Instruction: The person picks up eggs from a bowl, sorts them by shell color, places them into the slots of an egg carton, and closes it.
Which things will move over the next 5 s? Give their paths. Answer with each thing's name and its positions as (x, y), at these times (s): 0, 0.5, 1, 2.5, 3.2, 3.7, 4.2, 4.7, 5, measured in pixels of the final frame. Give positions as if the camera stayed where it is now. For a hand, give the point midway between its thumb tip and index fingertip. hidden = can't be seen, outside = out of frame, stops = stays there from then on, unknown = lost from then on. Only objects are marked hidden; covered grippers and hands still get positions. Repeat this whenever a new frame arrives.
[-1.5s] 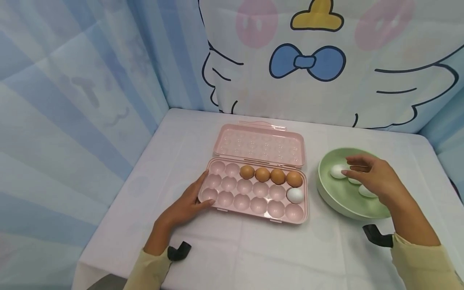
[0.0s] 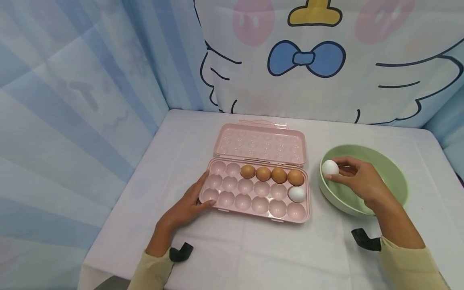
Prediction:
white egg: (330, 169) (328, 166) (310, 174) (280, 190) stops
right hand: (327, 169) (325, 165) (308, 174) (279, 191) (279, 188) (295, 174) (348, 157) (373, 160) (363, 163)

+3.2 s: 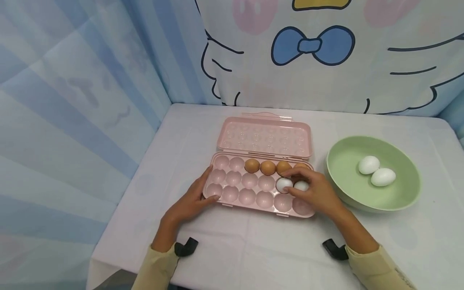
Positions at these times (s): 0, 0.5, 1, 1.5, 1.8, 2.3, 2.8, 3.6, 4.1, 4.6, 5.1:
white egg: (369, 165) (369, 165) (369, 165) (369, 165) (369, 165) (361, 166) (351, 168) (324, 159) (290, 172) (271, 178) (266, 183)
right hand: (285, 183) (301, 169) (357, 150) (384, 153) (373, 156) (359, 163) (346, 165) (319, 159) (286, 172) (268, 179) (266, 179)

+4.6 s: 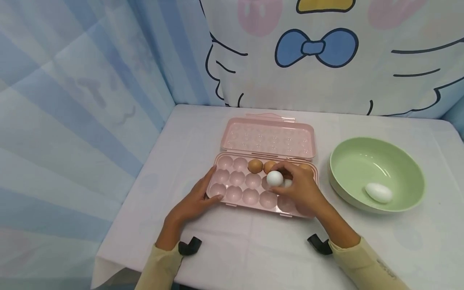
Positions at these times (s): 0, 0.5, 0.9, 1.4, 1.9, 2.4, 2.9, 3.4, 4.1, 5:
white egg: (379, 193) (379, 193) (379, 193) (379, 193) (379, 193) (379, 193) (379, 193) (380, 191) (380, 190) (379, 182)
right hand: (272, 180) (270, 180) (270, 180) (274, 177) (316, 168) (384, 166) (387, 175) (372, 182) (376, 188) (372, 178)

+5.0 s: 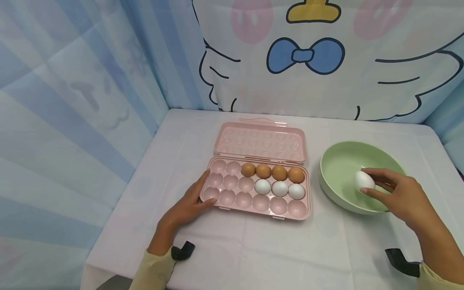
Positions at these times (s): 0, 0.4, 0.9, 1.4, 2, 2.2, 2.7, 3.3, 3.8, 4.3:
white egg: (365, 182) (338, 172) (289, 173) (250, 180) (245, 183) stops
right hand: (360, 179) (337, 172) (288, 172) (250, 179) (246, 179) (251, 173) (290, 143) (298, 134) (301, 144) (306, 135)

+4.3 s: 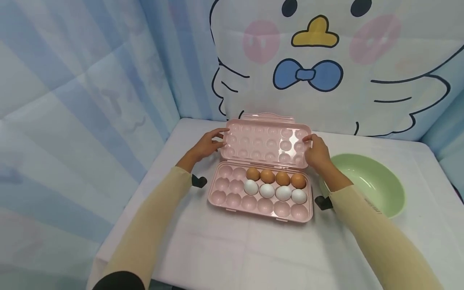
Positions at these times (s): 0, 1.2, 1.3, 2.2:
pink egg carton lid: (266, 143) (265, 170) (261, 175) (260, 187)
left hand: (229, 137) (217, 160) (220, 164) (240, 196)
right hand: (307, 145) (313, 181) (303, 185) (273, 204)

